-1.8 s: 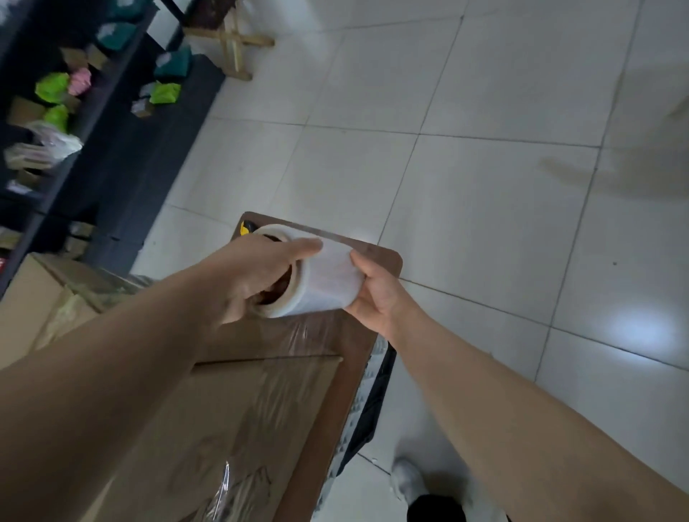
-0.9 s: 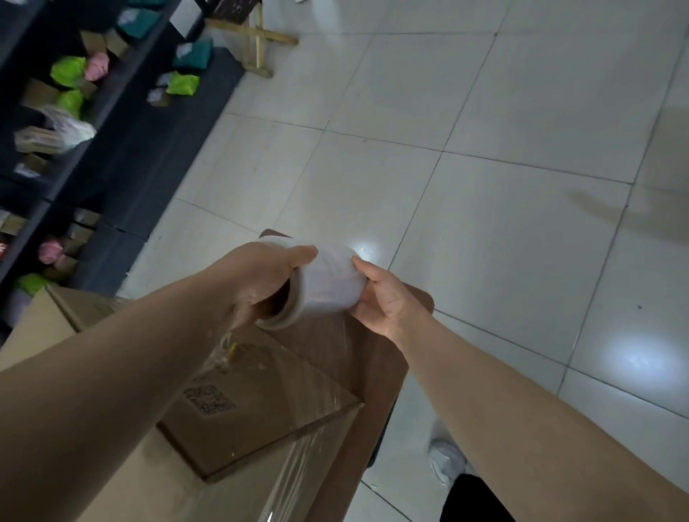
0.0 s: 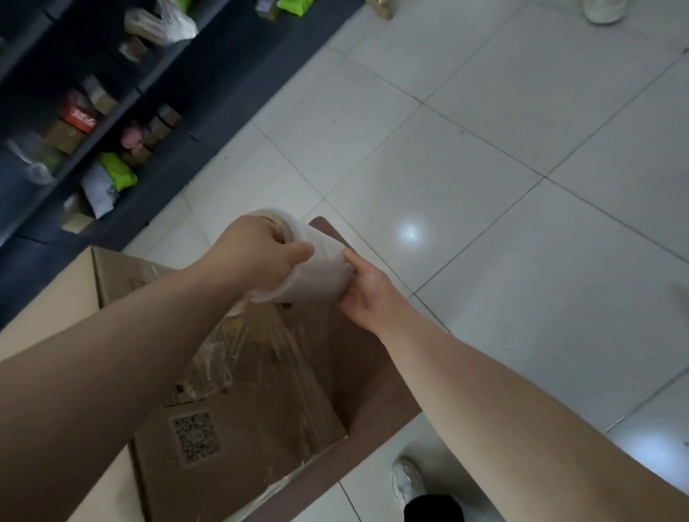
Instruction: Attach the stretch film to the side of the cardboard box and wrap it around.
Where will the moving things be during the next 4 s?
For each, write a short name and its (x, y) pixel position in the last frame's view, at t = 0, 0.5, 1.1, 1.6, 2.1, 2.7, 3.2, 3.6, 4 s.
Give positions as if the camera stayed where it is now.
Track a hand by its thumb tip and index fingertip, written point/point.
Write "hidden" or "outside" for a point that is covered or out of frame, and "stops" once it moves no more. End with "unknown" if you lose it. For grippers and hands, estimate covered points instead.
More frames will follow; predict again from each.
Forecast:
roll of clear stretch film: (304, 262) (277, 257) (249, 236) (234, 240) (212, 231) (178, 241) (172, 249) (149, 255) (141, 270)
left hand: (313, 241)/(292, 262) (277, 244)/(259, 258) (249, 234)/(230, 240) (219, 197)/(204, 219) (210, 218)/(199, 224) (172, 234)/(145, 236) (149, 212)/(145, 235) (144, 234)/(129, 252) (107, 239)/(111, 246)
right hand: (344, 252)/(324, 254) (313, 245)/(297, 253) (293, 236)/(277, 243) (271, 233)/(260, 244) (243, 224)/(239, 243) (219, 235)/(210, 244) (204, 240)/(197, 250) (181, 251)/(174, 255) (169, 260)/(164, 274)

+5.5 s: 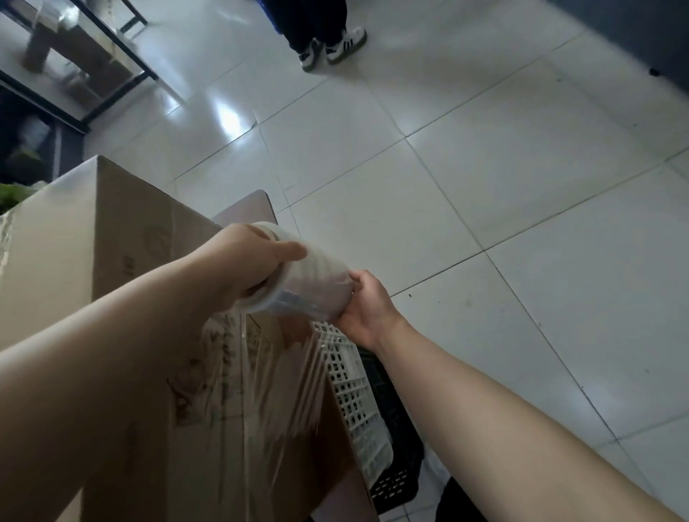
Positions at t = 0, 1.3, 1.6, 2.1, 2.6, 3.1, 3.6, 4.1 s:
roll of clear stretch film: (301, 277) (260, 217) (252, 199) (236, 186) (216, 168) (202, 166) (178, 179) (155, 185)
left hand: (312, 247)/(288, 260) (264, 171)/(254, 187) (251, 185)/(240, 189) (229, 141)/(221, 158) (211, 145)/(207, 148) (199, 129)/(185, 129) (175, 137)/(161, 144) (147, 155)/(133, 159)
right hand: (345, 274)/(319, 270) (300, 220)/(282, 228) (293, 206)/(277, 211) (277, 196)/(258, 201) (247, 176)/(231, 180) (236, 178)/(221, 189) (216, 184)/(206, 201) (195, 196)/(179, 203)

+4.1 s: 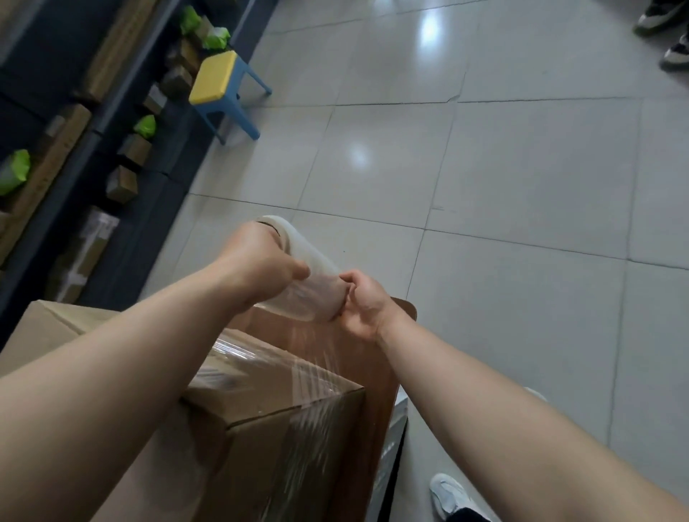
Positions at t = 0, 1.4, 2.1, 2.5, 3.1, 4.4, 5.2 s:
roll of clear stretch film: (301, 274) (221, 244) (191, 252) (163, 278) (134, 303) (79, 361) (37, 412)
left hand: (313, 266)/(293, 266) (215, 237)/(205, 244) (178, 247)/(166, 252) (148, 236)/(137, 258) (125, 283)/(110, 296) (57, 338)/(44, 359) (17, 388)/outside
right hand: (338, 280)/(316, 282) (261, 242)/(247, 254) (231, 245)/(222, 263) (207, 266)/(202, 284) (174, 293)/(172, 312) (124, 341)/(122, 361) (87, 397)/(84, 417)

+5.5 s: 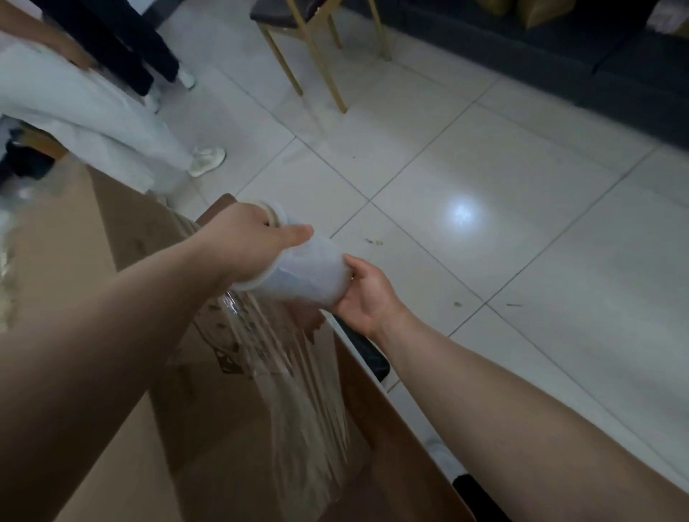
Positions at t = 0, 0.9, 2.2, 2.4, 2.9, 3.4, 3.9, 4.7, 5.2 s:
roll of clear stretch film: (296, 260) (245, 212) (192, 176) (185, 169) (167, 171) (145, 195) (117, 201) (82, 235) (66, 259)
left hand: (316, 223)/(294, 238) (235, 206)/(231, 201) (182, 146)/(177, 159) (174, 153)/(171, 146) (157, 150)/(133, 164) (122, 147)/(106, 181) (101, 171)/(83, 180) (54, 202)/(41, 218) (45, 243)/(29, 248)
right hand: (339, 260)/(323, 260) (292, 219)/(275, 223) (237, 181)/(222, 194) (226, 170)/(210, 184) (216, 188)/(205, 191) (180, 187)/(172, 206) (155, 205)/(143, 216) (120, 235)/(119, 255) (108, 255)/(110, 275)

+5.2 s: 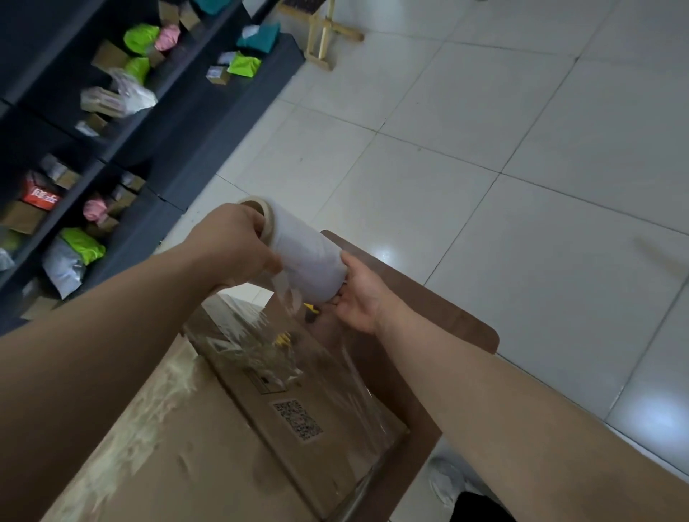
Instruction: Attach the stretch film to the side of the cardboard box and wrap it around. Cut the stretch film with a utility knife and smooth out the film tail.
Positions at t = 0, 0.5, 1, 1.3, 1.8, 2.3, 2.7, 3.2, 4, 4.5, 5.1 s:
roll of clear stretch film: (296, 252) (270, 242) (252, 241) (234, 245) (221, 255) (218, 259) (208, 255) stops
yellow and black utility knife: (311, 307) (311, 307) (311, 307) (311, 307) (311, 307) (311, 307) (311, 307) (325, 282) (329, 261) (315, 224) (263, 222)
left hand: (282, 266)/(268, 255) (263, 230)/(245, 235) (247, 211)/(232, 222) (220, 223)/(203, 243) (213, 247)/(193, 249) (202, 235)/(180, 255) (196, 238)/(173, 259) (193, 238)/(176, 258) (193, 242)/(169, 264) stops
right hand: (335, 257)/(317, 264) (313, 263)/(299, 265) (289, 242)/(272, 251) (276, 251)/(265, 268) (267, 255)/(254, 267) (259, 251)/(251, 266) (298, 263)/(286, 264) (333, 268)/(323, 269) (337, 267)/(325, 270) (319, 225)/(327, 235) (270, 219)/(264, 223)

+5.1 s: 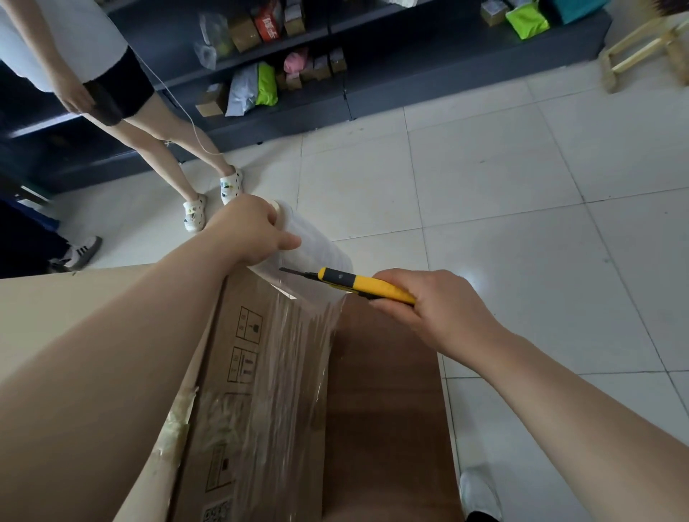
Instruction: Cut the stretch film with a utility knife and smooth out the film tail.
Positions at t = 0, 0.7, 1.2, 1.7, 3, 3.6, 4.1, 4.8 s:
roll of clear stretch film: (303, 253) (301, 250) (299, 243) (295, 242) (292, 240) (294, 239) (290, 237) (295, 212)
yellow and black utility knife: (364, 285) (350, 274) (345, 272) (358, 267) (377, 277) (369, 289) (383, 293) (411, 282)
left hand: (299, 238)/(264, 243) (297, 238)/(268, 240) (289, 234)/(262, 234) (288, 231)/(265, 232) (283, 227)/(262, 229) (285, 224)/(262, 229) (280, 221)/(258, 224) (276, 196)/(263, 206)
right hand: (368, 297)/(365, 286) (354, 283)/(354, 276) (352, 280)/(354, 271) (365, 275)/(366, 268) (382, 285)/(381, 279) (374, 293)/(377, 292) (385, 298)/(387, 295) (408, 292)/(426, 306)

